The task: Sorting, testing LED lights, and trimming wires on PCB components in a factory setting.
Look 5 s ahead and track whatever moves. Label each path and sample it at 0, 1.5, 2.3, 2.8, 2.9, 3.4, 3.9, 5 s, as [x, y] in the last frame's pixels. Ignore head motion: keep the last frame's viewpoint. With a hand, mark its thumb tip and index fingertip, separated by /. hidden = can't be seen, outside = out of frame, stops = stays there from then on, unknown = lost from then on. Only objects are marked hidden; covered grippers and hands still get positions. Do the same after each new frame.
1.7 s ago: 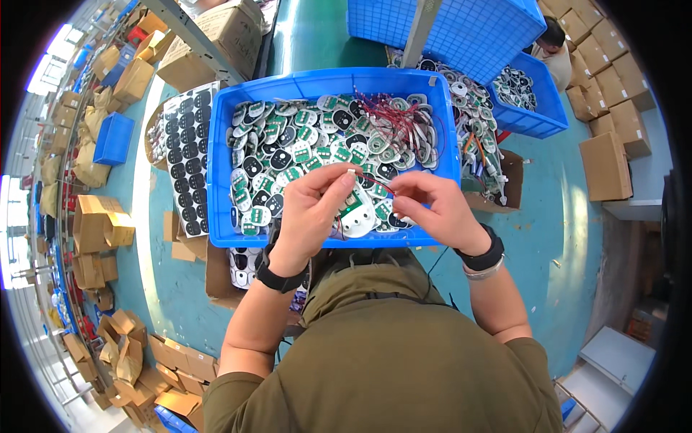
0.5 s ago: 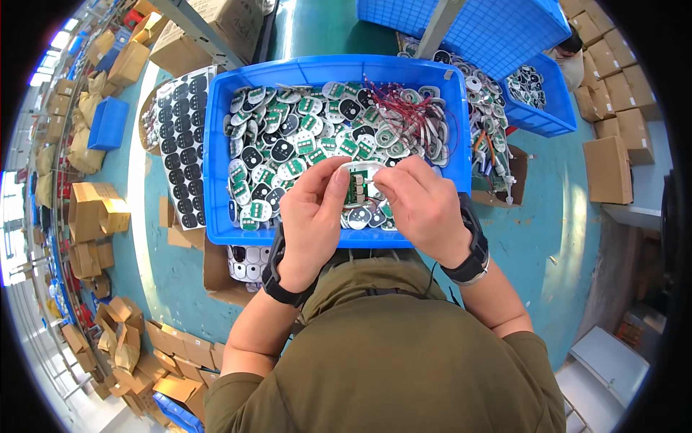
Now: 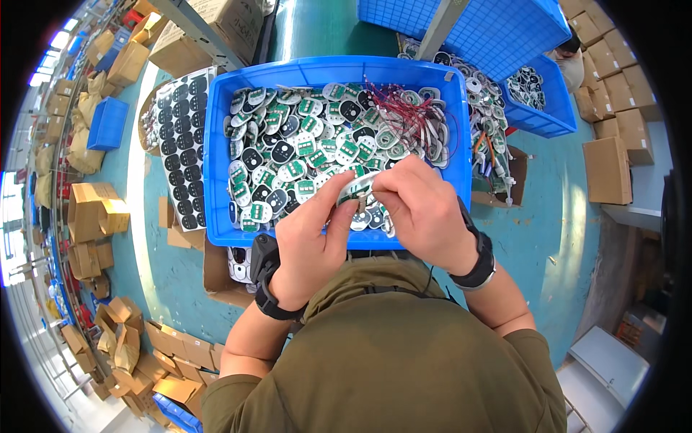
white panel with green circuit board: [358, 187] [233, 197] [235, 149] [245, 114] [256, 106] outside [298, 7] [298, 24]
round LED module with wires: hidden [362, 152] [379, 138] [361, 143] [354, 146] [328, 43] outside outside
purple battery with leads: hidden [312, 203] [299, 178] [307, 151] [305, 155] [305, 68] [319, 2] [322, 8]
left hand: [352, 205]/[348, 176] [166, 214]/[158, 178] [170, 183]/[177, 151] [184, 158]/[192, 128] [200, 145]/[209, 119] outside [303, 14]/[303, 9] [293, 174]/[285, 157]
right hand: [381, 193]/[384, 191] [377, 150]/[361, 139] [404, 129]/[373, 113] [382, 134]/[363, 132] [380, 137]/[361, 137] [415, 175]/[404, 177] [439, 200]/[432, 199] [383, 203]/[376, 205]

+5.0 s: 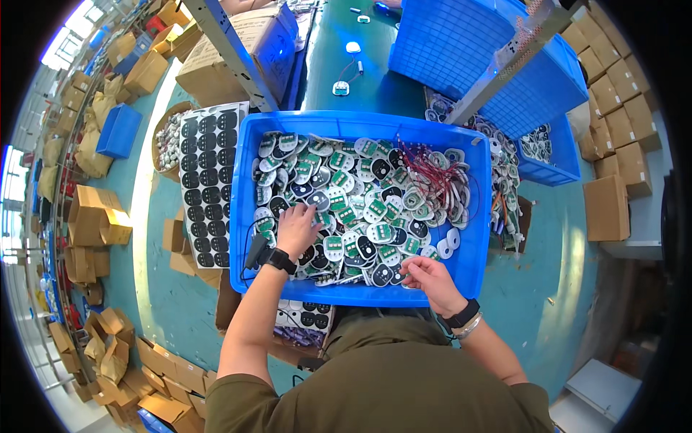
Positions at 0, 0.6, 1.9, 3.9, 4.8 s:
white panel with green circuit board: hidden hidden [323, 218] [330, 242] [342, 237]
left hand: [320, 226]/[312, 208] [325, 212]/[313, 204] [323, 228]/[326, 228] [323, 246]/[323, 254] [335, 241]/[337, 245]

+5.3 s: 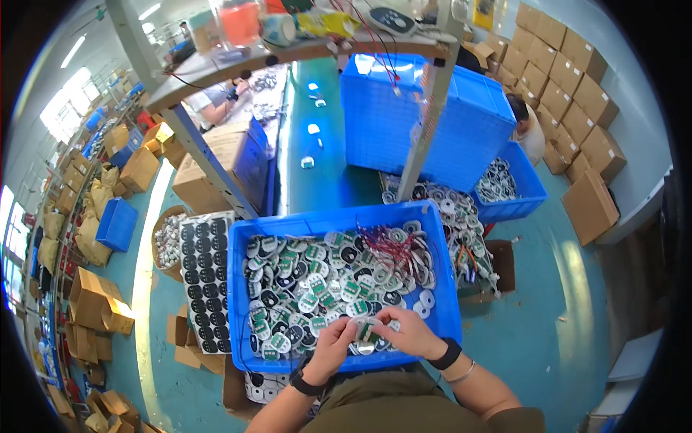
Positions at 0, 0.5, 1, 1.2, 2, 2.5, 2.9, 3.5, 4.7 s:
white panel with green circuit board: [364, 329] [341, 318] [247, 327] [190, 380] hidden outside [365, 381] [360, 383] [380, 378]
left hand: [356, 326]/[361, 324] [341, 317]/[341, 313] [242, 331]/[232, 315] [184, 381]/[173, 365] unknown
right hand: [373, 330]/[376, 323] [450, 280]/[450, 277] [406, 313]/[407, 308] [400, 320]/[399, 314] [385, 345]/[380, 338] [388, 370]/[379, 365] [368, 384]/[363, 378] [360, 388]/[358, 381] [382, 381]/[380, 374]

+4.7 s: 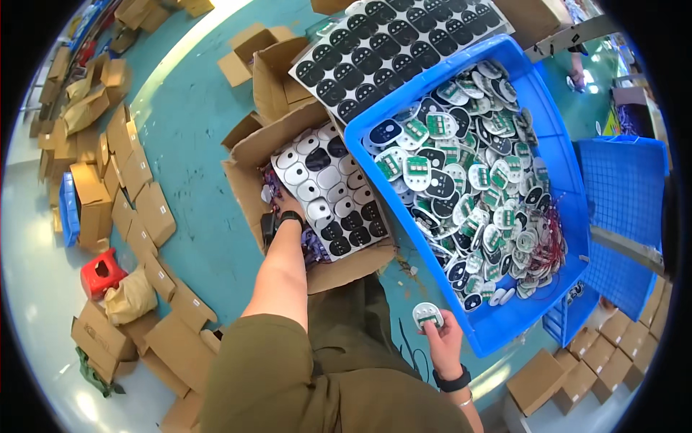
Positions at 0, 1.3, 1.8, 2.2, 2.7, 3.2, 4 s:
white panel with green circuit board: [428, 317] [442, 332] [372, 350] [377, 340] [383, 326] [390, 312] [491, 363]
bunch of purple batteries: hidden [262, 184] [283, 198] [288, 192] [272, 197] [110, 199] [462, 191]
partly used black and white sticker sheet: [329, 192] [303, 230] [309, 241] [317, 231] [352, 208] [330, 244] [330, 244]
left hand: [306, 198]/[287, 187] [277, 200]/[274, 187] [295, 224]/[294, 202] [298, 217]/[297, 197] [277, 203]/[277, 181] [62, 236]/[69, 176] [482, 178]/[474, 169]
right hand: [427, 323]/[431, 314] [440, 338]/[443, 328] [386, 352]/[385, 343] [311, 303]/[307, 301] [359, 290]/[350, 282] [396, 324]/[400, 315] [486, 371]/[493, 362]

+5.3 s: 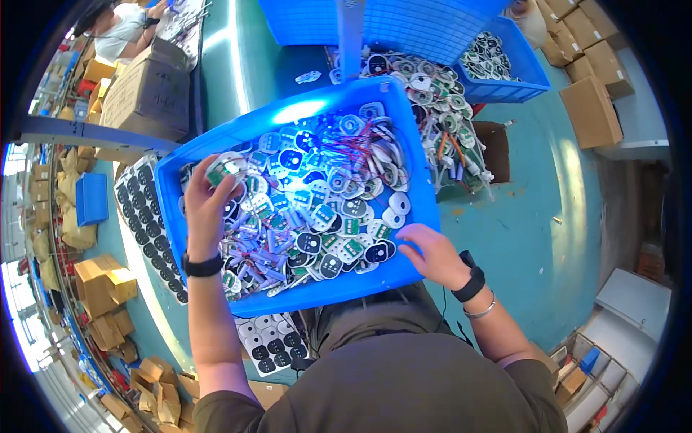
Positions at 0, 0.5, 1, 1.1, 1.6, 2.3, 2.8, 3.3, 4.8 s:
white panel with green circuit board: [226, 172] [227, 197] [271, 227] [278, 228] [302, 230] [396, 280] [423, 274] [434, 270] [333, 250]
round LED module with wires: [302, 198] [317, 177] [405, 208] [415, 191] [426, 231] hidden hidden hidden [526, 169]
orange-handled cutting pliers: [449, 146] [449, 146] [439, 141] [445, 140] [459, 205] [440, 309] [459, 305] [475, 298] [554, 155]
left hand: [232, 177]/[222, 159] [219, 208]/[205, 178] [266, 232]/[250, 208] [273, 232]/[256, 207] [288, 238]/[276, 205] [388, 291]/[381, 252] [413, 285]/[417, 253] [419, 285]/[438, 259] [318, 260]/[306, 233]
right hand: [403, 250]/[403, 238] [472, 193]/[475, 190] [436, 147]/[446, 145] [442, 147]/[448, 147] [473, 203]/[453, 216] [459, 303]/[428, 317] [475, 299]/[446, 313] [481, 299]/[473, 320] [562, 145]/[555, 156]

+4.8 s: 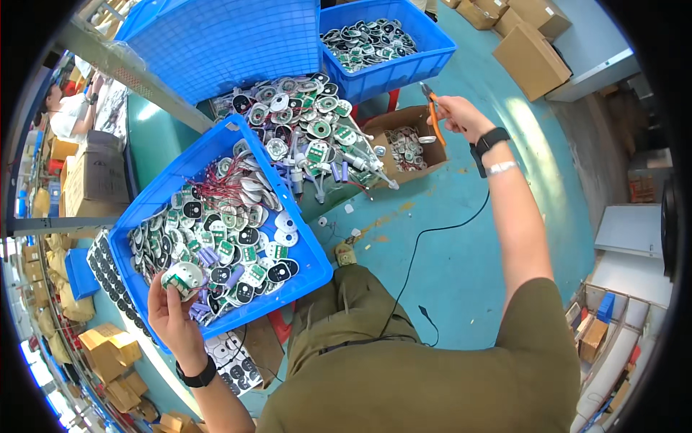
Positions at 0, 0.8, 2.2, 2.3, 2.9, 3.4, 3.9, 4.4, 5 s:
white panel with green circuit board: [183, 280] [190, 285] [168, 290] [155, 294] [131, 324] [139, 320] [135, 291] [150, 282] [186, 307]
orange-handled cutting pliers: [432, 110] [386, 133] [329, 152] stops
round LED module with wires: hidden hidden hidden hidden hidden [196, 198] [153, 240] [170, 305] [198, 326]
left hand: [168, 289]/[162, 272] [178, 290]/[175, 279] [157, 296]/[157, 284] [146, 301]/[146, 289] [125, 332]/[123, 323] [132, 327]/[132, 319] [126, 299]/[126, 287] [137, 290]/[133, 265] [187, 300]/[182, 290]
right hand: [438, 95]/[435, 111] [385, 138]/[387, 148] [272, 214]/[272, 209] [253, 230]/[255, 225] [210, 216]/[209, 215] [180, 177]/[183, 179] [134, 191]/[135, 192] [165, 278]/[153, 273] [191, 297]/[182, 298]

